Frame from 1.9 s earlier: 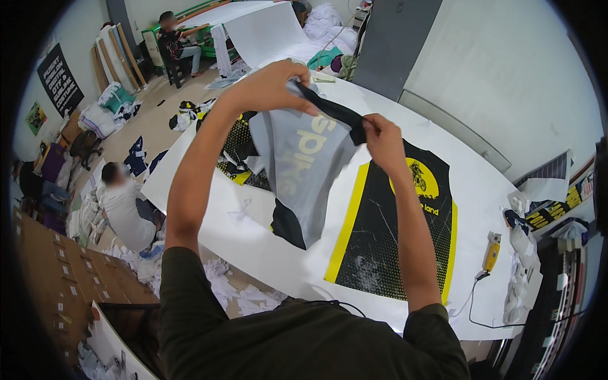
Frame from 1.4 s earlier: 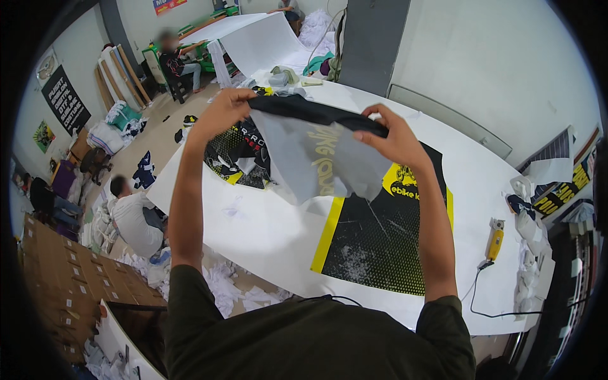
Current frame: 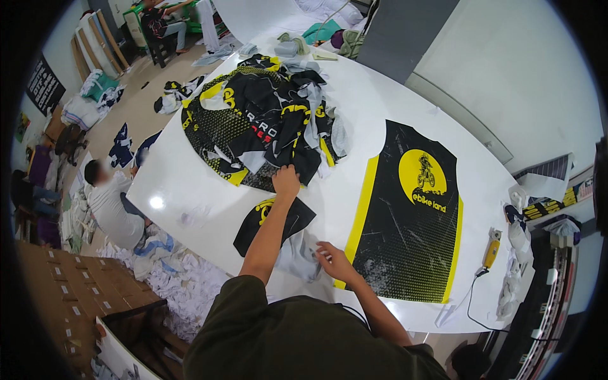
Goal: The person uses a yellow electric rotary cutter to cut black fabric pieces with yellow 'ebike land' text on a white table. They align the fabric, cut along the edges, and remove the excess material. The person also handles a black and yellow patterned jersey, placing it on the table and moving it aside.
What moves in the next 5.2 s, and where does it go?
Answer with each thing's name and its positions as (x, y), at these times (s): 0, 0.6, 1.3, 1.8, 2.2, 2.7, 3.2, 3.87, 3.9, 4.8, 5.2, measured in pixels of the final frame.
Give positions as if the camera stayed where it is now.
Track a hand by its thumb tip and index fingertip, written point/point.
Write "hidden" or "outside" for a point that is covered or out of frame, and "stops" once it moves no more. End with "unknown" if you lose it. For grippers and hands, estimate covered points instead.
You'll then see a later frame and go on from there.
black sleeve piece with grey backing: (299, 160) (315, 209) (296, 224) (296, 224) (296, 224) hidden hidden hidden hidden hidden hidden
black sleeve piece with yellow text: (299, 119) (299, 119) (299, 119) (286, 131) (269, 220) (297, 231) hidden hidden hidden hidden hidden
black sleeve piece with grey backing: hidden hidden hidden hidden (308, 122) (287, 146) (293, 226) (294, 241) stops
black and yellow patterned jersey panel: (328, 133) (328, 133) (328, 133) (328, 133) (328, 133) (328, 133) (330, 123) (328, 142) (328, 141) (424, 85) (395, 124)
left hand: (298, 174)/(290, 172) (325, 232)/(312, 225) (281, 256)/(276, 231) (270, 225)/(253, 200) (281, 234)/(276, 214) (288, 208)/(273, 182) (278, 232)/(278, 213) (272, 248)/(281, 224) (273, 249)/(282, 223) (405, 59)/(385, 35) outside
right hand: (318, 256)/(317, 244) (327, 222)/(332, 195) (300, 181)/(303, 169) (286, 174)/(285, 176) (307, 140)/(310, 141) (297, 198)/(294, 201) (319, 131)/(324, 124) (345, 139)/(351, 137) (348, 137)/(353, 135) outside (526, 55)/(518, 53)

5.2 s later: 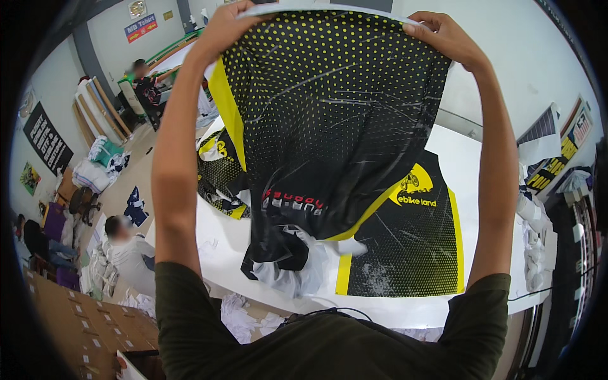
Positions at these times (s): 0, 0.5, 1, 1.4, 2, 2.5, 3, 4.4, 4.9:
black and yellow patterned jersey panel: (323, 128) (358, 137) (417, 227) (337, 253) (335, 233) (413, 272) (395, 293) (418, 295) (455, 281)
white fabric scrap: hidden hidden hidden (467, 302) (467, 302) (467, 302) (467, 302) (467, 302) (448, 326)
left hand: (257, 21)/(255, 20) outside (288, 139)/(301, 125) (264, 152)/(275, 142) (306, 256)/(302, 240) (376, 271)/(378, 255) (349, 285)/(351, 279) (394, 301)/(388, 300) (411, 303)/(409, 296)
right hand: (404, 26)/(408, 28) (470, 78)/(457, 78) (449, 188)/(436, 184) (341, 285)/(334, 242) (333, 239)/(320, 230) (387, 285)/(382, 274) (488, 246)/(499, 243) (482, 236)/(487, 226) (439, 340)/(445, 325)

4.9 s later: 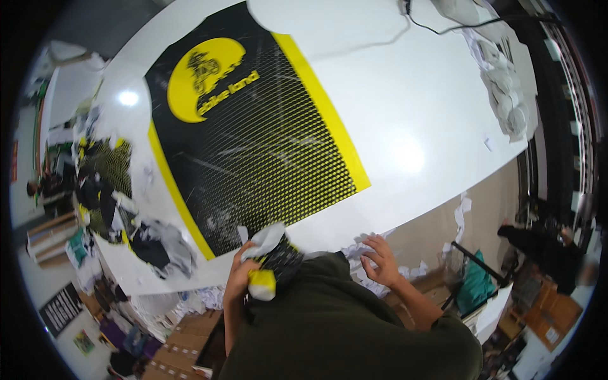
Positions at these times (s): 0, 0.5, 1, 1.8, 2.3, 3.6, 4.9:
black and yellow patterned jersey panel: (271, 261) (416, 138) (418, 112) (427, 118) stops
black sleeve piece with yellow text: hidden hidden (95, 221) (102, 202) (74, 245) (179, 245) (179, 245)
black and yellow patterned jersey panel: hidden hidden hidden (69, 221) (69, 221) (74, 229) (47, 267)
left hand: (260, 267)/(262, 249) (327, 233)/(324, 206) (179, 247)/(160, 242) (119, 217)/(110, 218) (68, 255)/(70, 248) (58, 245)/(64, 246) unknown
right hand: (362, 259)/(361, 242) (427, 164)/(420, 149) (395, 137)/(414, 121) (240, 224)/(239, 203) (157, 241)/(143, 222) (129, 244)/(125, 232) unknown

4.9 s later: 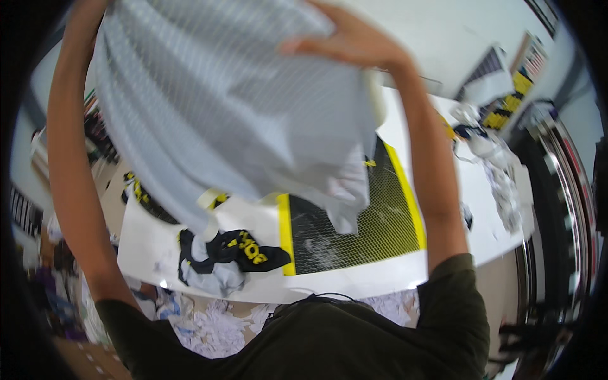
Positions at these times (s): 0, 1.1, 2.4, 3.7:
black and yellow patterned jersey panel: (242, 109) (450, 206) (463, 209) (463, 209)
black sleeve piece with yellow text: hidden (199, 204) (188, 184) (409, 63)
right hand: (284, 48)/(291, 19) (449, 231)/(453, 218) (199, 168)/(198, 148) (451, 37)/(450, 35)

